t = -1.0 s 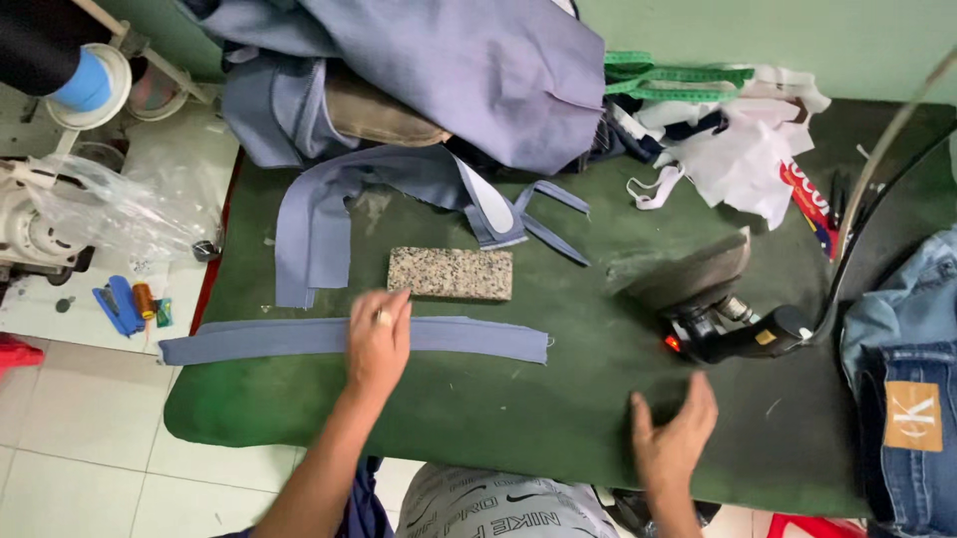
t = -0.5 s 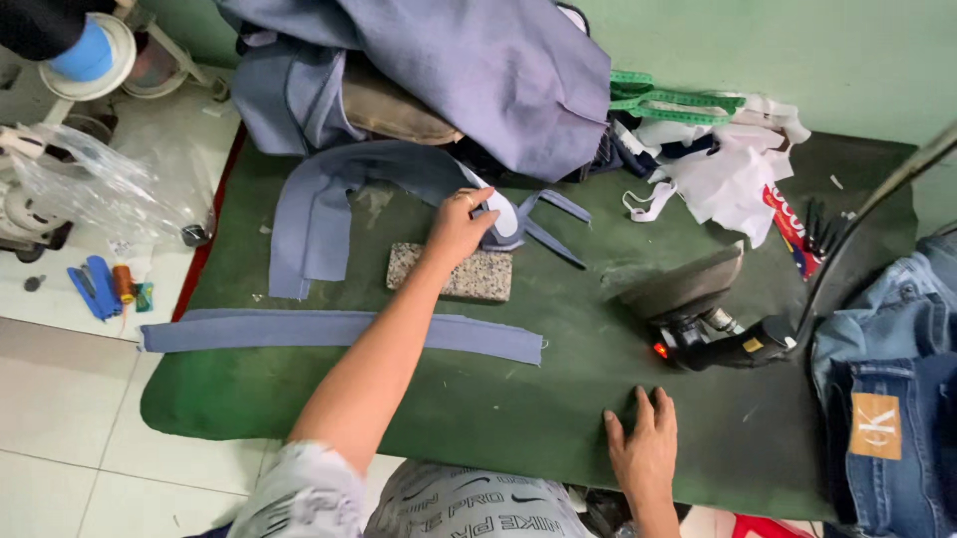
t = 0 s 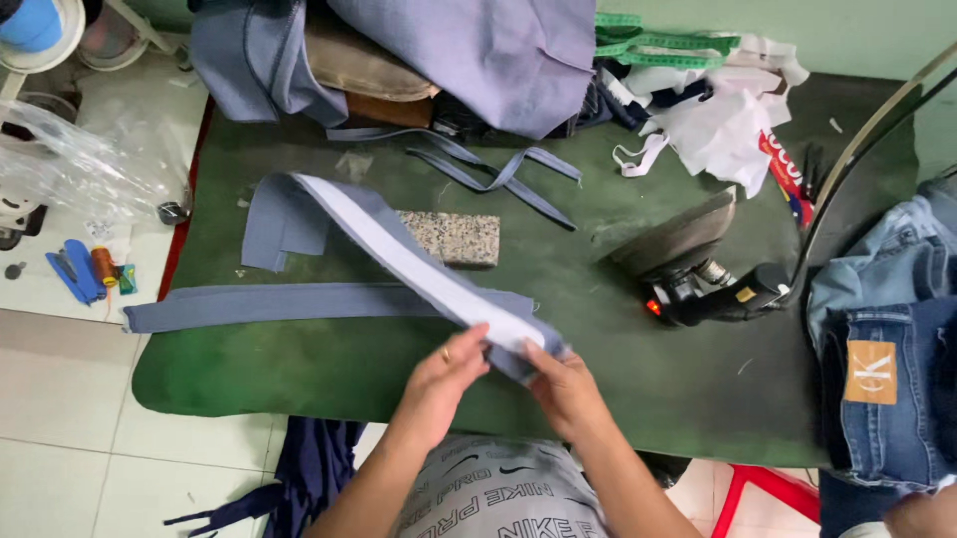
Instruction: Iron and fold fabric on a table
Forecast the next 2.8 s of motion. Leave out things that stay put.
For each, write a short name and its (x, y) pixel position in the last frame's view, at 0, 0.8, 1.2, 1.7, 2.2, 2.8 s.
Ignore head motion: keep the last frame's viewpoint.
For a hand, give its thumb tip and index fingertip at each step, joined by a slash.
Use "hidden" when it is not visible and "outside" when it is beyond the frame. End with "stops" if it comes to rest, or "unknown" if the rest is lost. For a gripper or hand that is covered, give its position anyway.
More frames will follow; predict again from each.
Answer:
blue fabric strip with white interfacing: (386, 239) (445, 407) (326, 338) (325, 324) (544, 283) outside
long plain blue fabric band: (329, 302) (329, 302) (329, 302) (306, 293) (467, 177) (597, 84)
left hand: (469, 350)/(478, 320) (406, 421)/(403, 392) (259, 333)/(262, 318) (395, 374)/(396, 282) (450, 330)/(458, 273) (493, 199)/(486, 176)
right hand: (537, 345)/(525, 328) (661, 418)/(663, 415) (502, 331)/(514, 318) (478, 364)/(505, 349) (767, 269)/(778, 276) (615, 367)/(613, 351)

